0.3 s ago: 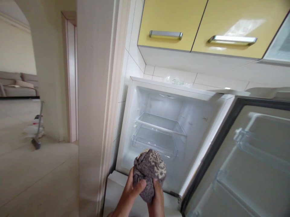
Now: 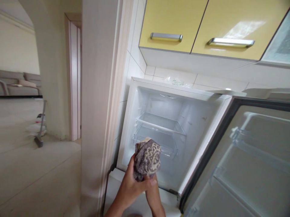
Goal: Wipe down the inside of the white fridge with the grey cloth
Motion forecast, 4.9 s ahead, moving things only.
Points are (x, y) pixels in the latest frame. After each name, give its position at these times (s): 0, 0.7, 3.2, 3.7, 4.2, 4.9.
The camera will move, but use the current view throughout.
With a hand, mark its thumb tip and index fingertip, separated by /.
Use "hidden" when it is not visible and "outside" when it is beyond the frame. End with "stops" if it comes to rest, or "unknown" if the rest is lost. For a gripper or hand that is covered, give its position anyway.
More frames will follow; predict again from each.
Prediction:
grey and cream patterned cloth: (147, 159) hidden hidden (177, 139) (165, 143) (162, 135)
right hand: (143, 169)/(142, 163) (142, 178)/(147, 164) (157, 158)/(160, 156) (154, 159)/(158, 153) (155, 159)/(158, 154) (155, 158)/(158, 157)

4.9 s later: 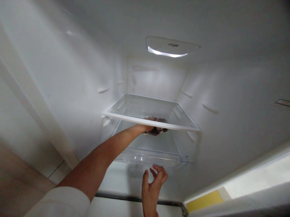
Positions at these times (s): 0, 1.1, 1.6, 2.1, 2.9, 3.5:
grey and cream patterned cloth: (155, 126) (135, 136) (150, 145) (168, 143) (108, 188) outside
left hand: (156, 128)/(160, 120) (132, 140)/(132, 135) (148, 149)/(147, 145) (163, 143)/(170, 137) (94, 195)/(92, 184) unknown
right hand: (148, 171)/(152, 167) (140, 164)/(149, 166) (142, 162)/(147, 165) (142, 163)/(147, 164) (145, 188)/(148, 175) unknown

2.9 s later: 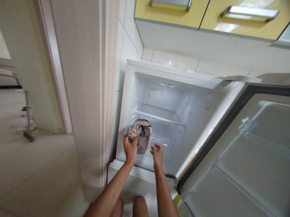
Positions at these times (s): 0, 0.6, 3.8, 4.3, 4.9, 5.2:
grey and cream patterned cloth: (140, 135) (146, 136) (142, 120) (154, 123) (146, 112) (150, 119)
left hand: (137, 135)/(134, 134) (149, 149)/(145, 137) (126, 125)/(120, 123) stops
right hand: (154, 146)/(155, 144) (138, 153)/(152, 133) (145, 117)/(145, 119) (159, 119)/(155, 120) (147, 109)/(149, 106) (151, 118)/(153, 115)

